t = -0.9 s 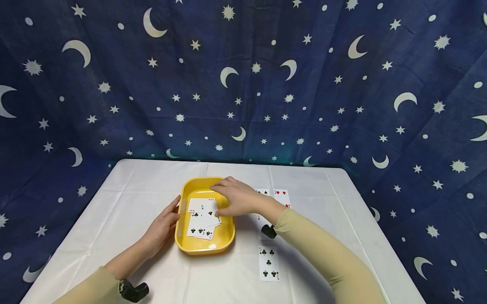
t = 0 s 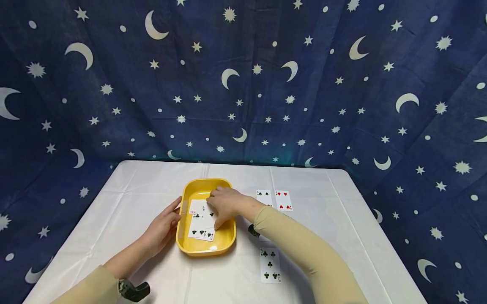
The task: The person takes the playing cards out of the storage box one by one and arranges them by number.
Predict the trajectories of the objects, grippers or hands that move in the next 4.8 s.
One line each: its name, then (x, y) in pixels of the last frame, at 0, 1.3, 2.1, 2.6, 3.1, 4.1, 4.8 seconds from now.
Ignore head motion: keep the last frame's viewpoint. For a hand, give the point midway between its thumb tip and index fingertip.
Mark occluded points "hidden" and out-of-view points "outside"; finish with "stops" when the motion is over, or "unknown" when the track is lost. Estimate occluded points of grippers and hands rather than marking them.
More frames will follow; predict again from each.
ace of clubs playing card: (211, 215) (212, 215) (218, 203) (248, 199) (276, 207) (291, 227) (290, 229)
right hand: (212, 217) (215, 220) (221, 205) (251, 200) (278, 208) (294, 229) (293, 231)

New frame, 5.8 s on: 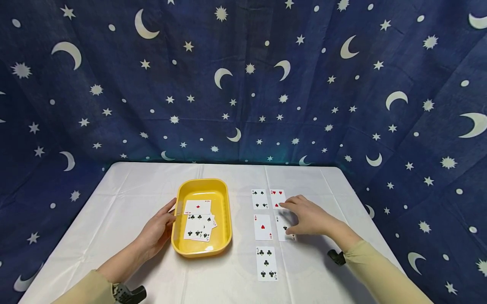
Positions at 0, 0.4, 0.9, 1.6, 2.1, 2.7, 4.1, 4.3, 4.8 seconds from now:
ace of diamonds playing card: (198, 207) (198, 207) (198, 207) (198, 207) (198, 207) (196, 207) (198, 216) (197, 218) (196, 220)
right hand: (285, 219) (268, 208) (246, 201) (212, 200) (200, 209) (203, 213) (199, 216) (199, 218) (199, 222)

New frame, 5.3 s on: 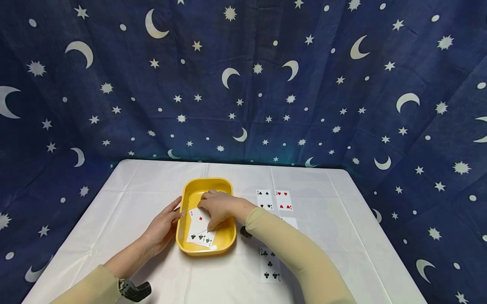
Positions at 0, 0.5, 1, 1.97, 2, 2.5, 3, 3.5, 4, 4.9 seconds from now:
ace of diamonds playing card: (201, 219) (204, 209) (228, 197) (290, 204) (292, 205) (310, 218) (313, 229) stops
right hand: (204, 222) (207, 211) (231, 198) (294, 206) (296, 206) (315, 221) (319, 231) (318, 232) (318, 231) (280, 193)

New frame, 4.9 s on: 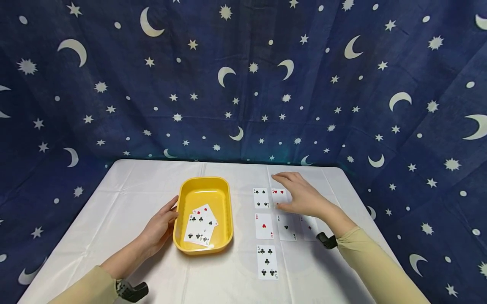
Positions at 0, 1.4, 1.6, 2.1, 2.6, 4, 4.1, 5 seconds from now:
four of clubs playing card: (195, 228) (195, 228) (194, 228) (197, 226) (198, 227) (207, 210) (209, 209) (235, 194)
right hand: (276, 191) (201, 232) (200, 232) (201, 230) (201, 231) (210, 211) (211, 210) (238, 194)

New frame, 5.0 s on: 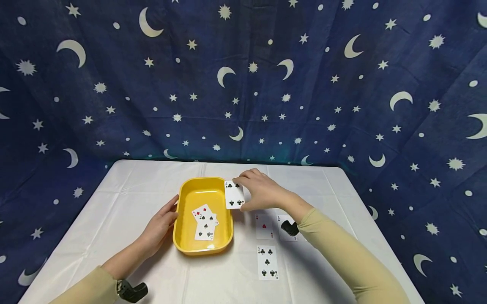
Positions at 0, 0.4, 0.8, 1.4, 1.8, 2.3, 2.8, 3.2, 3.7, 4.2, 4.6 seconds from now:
four of clubs playing card: (234, 194) (254, 188) (279, 185) (297, 193) (301, 198) stops
right hand: (238, 194) (259, 189) (284, 187) (302, 193) (307, 200) (306, 202) (306, 202) (300, 192) (268, 188) (224, 207) (210, 221)

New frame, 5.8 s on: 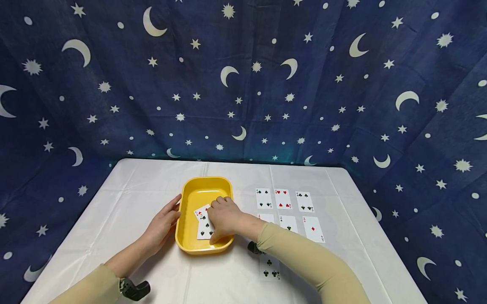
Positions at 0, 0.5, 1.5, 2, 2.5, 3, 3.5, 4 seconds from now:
five of spades playing card: (207, 225) (207, 225) (225, 202) (255, 206) (276, 222) (289, 240) (295, 258) (295, 263)
right hand: (213, 233) (213, 231) (230, 206) (259, 209) (282, 225) (294, 243) (300, 263) (300, 267)

